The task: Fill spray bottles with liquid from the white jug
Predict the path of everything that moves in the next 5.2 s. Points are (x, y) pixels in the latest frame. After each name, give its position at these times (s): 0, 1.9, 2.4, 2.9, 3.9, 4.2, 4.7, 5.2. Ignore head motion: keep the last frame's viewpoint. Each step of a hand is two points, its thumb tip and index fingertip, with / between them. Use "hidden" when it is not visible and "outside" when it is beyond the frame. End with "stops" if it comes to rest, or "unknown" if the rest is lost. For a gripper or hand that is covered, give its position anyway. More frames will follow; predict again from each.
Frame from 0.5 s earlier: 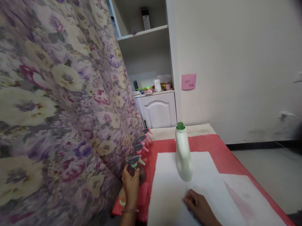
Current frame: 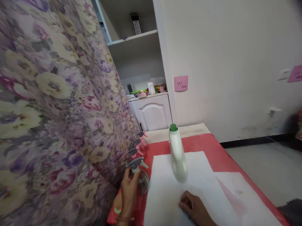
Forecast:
green translucent spray bottle: hidden (200, 202) (199, 202) (198, 201) (197, 206) (194, 206) stops
gray and green spray head with tube: hidden (183, 177) (177, 176) (171, 176) (169, 175) (167, 174) (151, 173) (133, 157)
right hand: (181, 205)/(182, 205) (199, 203)/(193, 187) unknown

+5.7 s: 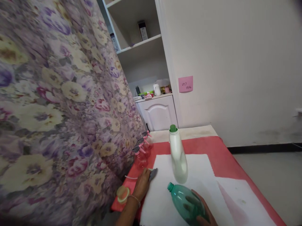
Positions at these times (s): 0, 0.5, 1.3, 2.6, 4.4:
green translucent spray bottle: (187, 203) (188, 203) (168, 188) (170, 185) (163, 176)
white jug with green spout: (178, 155) (178, 155) (178, 155) (186, 154) hidden
left hand: (152, 176)/(154, 176) (146, 182)/(150, 177) (170, 197)/(161, 177) (171, 196)/(164, 176) (165, 170)/(166, 166)
right hand: (201, 217)/(193, 193) (203, 214)/(195, 194) (186, 206)/(184, 192) (187, 152)/(191, 165) unknown

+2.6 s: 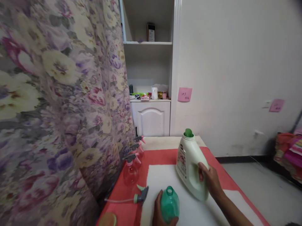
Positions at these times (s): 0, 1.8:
green translucent spray bottle: (170, 205) (168, 194)
left hand: (172, 219)/(162, 192) (170, 184)/(171, 180)

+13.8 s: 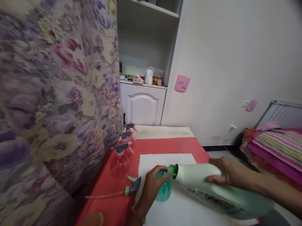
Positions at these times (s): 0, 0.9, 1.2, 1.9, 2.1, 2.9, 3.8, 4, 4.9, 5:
green translucent spray bottle: (163, 188) (164, 185) (164, 185) (162, 186) (165, 187) (184, 200) (184, 200) (184, 200) (184, 197) (186, 197)
gray and green spray head with tube: (134, 186) (134, 186) (134, 186) (134, 186) (134, 186) (134, 186) (136, 185) (141, 184) (153, 184) (153, 184)
left hand: (168, 175)/(169, 171) (166, 179)/(168, 170) (166, 178)/(167, 169) (151, 175)/(155, 173) (151, 178)/(155, 174) (162, 205)/(165, 188) (129, 190)/(133, 191) (134, 189)/(138, 188) (155, 217)/(163, 200) (154, 218)/(162, 201)

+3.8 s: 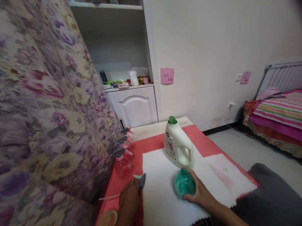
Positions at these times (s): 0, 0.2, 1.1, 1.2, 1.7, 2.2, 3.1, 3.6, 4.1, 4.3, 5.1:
green translucent spray bottle: (184, 185) (185, 185) (184, 183) (186, 182) (193, 186) stops
gray and green spray head with tube: (141, 182) (145, 180) (156, 178) (156, 178) (156, 178) (156, 179) (165, 158) (184, 148) (187, 148) (190, 151) (191, 165)
left hand: (136, 188)/(140, 188) (140, 186)/(144, 184) (164, 205)/(168, 189) (163, 206)/(167, 190) (166, 217)/(167, 200) (153, 199)/(152, 187) (171, 165)/(163, 159) (197, 154)/(184, 147) (203, 154)/(187, 148) (203, 158)/(190, 150) (201, 171)/(193, 166)
right hand: (186, 197)/(183, 170) (186, 197)/(184, 170) (185, 197)/(183, 169) (187, 196)/(185, 169) (196, 198)/(190, 171) (197, 200)/(190, 172) (196, 199)/(190, 171) stops

